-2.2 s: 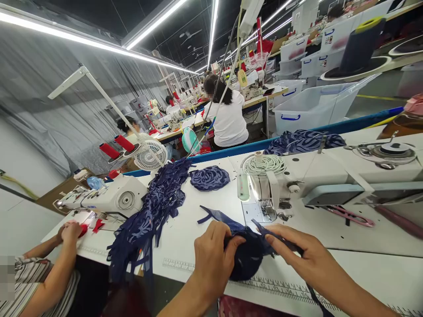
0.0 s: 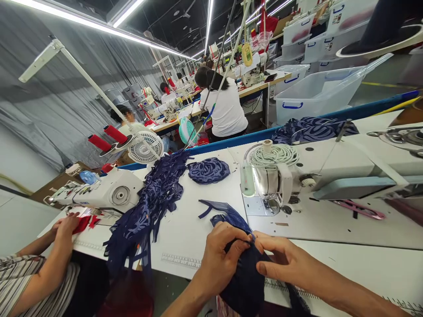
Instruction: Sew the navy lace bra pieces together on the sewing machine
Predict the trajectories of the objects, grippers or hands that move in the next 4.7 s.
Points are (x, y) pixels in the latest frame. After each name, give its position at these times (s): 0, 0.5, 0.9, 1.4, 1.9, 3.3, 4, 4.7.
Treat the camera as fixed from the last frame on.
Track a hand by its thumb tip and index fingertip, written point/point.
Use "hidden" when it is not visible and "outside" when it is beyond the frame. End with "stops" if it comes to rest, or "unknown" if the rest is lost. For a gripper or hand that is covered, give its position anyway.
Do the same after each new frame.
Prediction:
navy lace bra: (246, 266) (250, 268) (252, 269) (250, 267) (252, 266) (252, 260) (253, 260) (192, 200)
left hand: (245, 238)/(251, 244) (242, 239)/(248, 243) (245, 240)/(250, 243) (243, 238)/(246, 239) (250, 241)/(253, 242) (250, 239)/(250, 243) (252, 242)/(249, 244) (190, 202)/(193, 198)
right hand: (252, 260)/(267, 264) (256, 240)/(259, 246) (256, 235)/(253, 223) (260, 239)/(254, 224) (266, 243)/(259, 241) (256, 259)/(261, 254) (267, 246)/(268, 251) (201, 191)/(198, 193)

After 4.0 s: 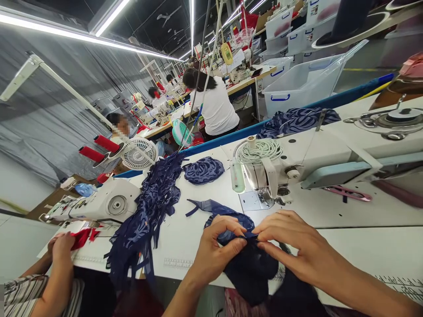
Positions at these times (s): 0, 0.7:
navy lace bra: (249, 255) (186, 203)
left hand: (246, 238)/(244, 240) (184, 204)/(187, 201)
right hand: (261, 240)/(262, 245) (194, 192)/(192, 195)

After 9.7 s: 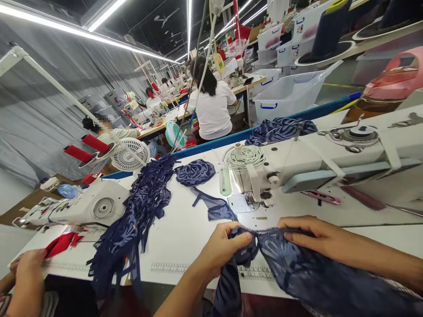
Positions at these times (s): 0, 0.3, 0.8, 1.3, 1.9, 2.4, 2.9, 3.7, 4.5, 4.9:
navy lace bra: (259, 247) (261, 251) (265, 260) (224, 262) (222, 272) (223, 274) (219, 274) (222, 277) (190, 265) (231, 243)
left hand: (258, 231)/(248, 237) (264, 237)/(255, 241) (270, 251)/(259, 246) (207, 241)/(218, 237) (208, 246)/(213, 251) (212, 245)/(215, 248) (204, 241)/(207, 247) (207, 243)/(211, 247) (201, 220)/(208, 225) (247, 212)/(244, 205)
right hand: (283, 235)/(277, 232) (263, 246)/(260, 240) (264, 247)/(271, 253) (247, 258)/(231, 244) (219, 247)/(222, 248) (212, 236)/(221, 247) (227, 249)/(220, 242) (221, 242)/(227, 253) (205, 240)/(214, 245) (256, 225)/(252, 225)

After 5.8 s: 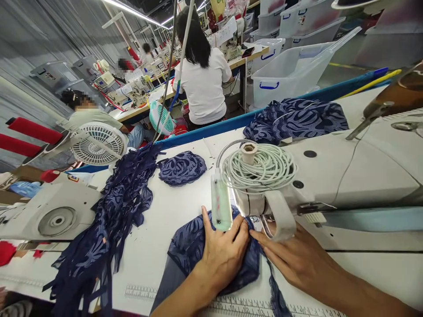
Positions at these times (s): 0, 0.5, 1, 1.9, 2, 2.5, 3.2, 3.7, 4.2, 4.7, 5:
navy lace bra: (215, 251) (216, 251) (215, 248) (211, 237) (211, 235) (208, 233) (212, 238) (240, 242) (245, 243) (243, 237) (243, 234)
left hand: (244, 236)/(249, 222) (242, 233)/(249, 221) (261, 265)/(258, 241) (239, 229)/(250, 225) (244, 234)/(253, 224) (241, 230)/(253, 223) (243, 236)/(251, 232) (242, 230)/(247, 227) (240, 234)/(247, 231) (246, 244)/(255, 239) (246, 244)/(257, 238)
right hand: (271, 243)/(247, 233) (272, 241)/(247, 226) (280, 240)/(261, 238) (294, 249)/(260, 248) (292, 251)/(261, 248) (294, 251)/(260, 240) (294, 262)/(259, 251) (290, 260)/(254, 244) (291, 272)/(255, 258) (290, 275)/(257, 259) (293, 278)/(257, 260)

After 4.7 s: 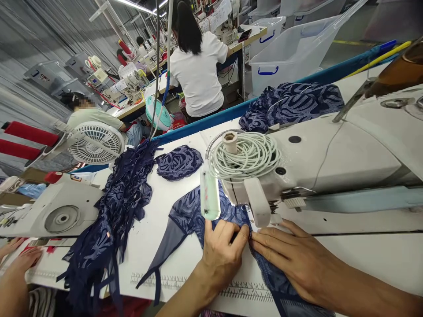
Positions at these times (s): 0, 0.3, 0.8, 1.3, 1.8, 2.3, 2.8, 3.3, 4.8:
navy lace bra: (238, 225) (238, 222) (236, 221) (241, 225) (241, 224) (241, 225) (236, 224) (227, 218) (201, 207)
left hand: (240, 231)/(250, 226) (240, 231)/(251, 225) (240, 228)/(251, 220) (231, 217)/(243, 211) (238, 223)/(247, 213) (234, 215)/(245, 209) (236, 219)/(244, 221) (238, 223)/(245, 214) (240, 220)/(246, 216)
right hand: (283, 258)/(251, 245) (285, 261)/(251, 246) (286, 259)/(250, 245) (274, 246)/(244, 230) (271, 252)/(248, 239) (263, 244)/(242, 230) (276, 247)/(246, 238) (276, 239)/(248, 231) (282, 243)/(247, 236)

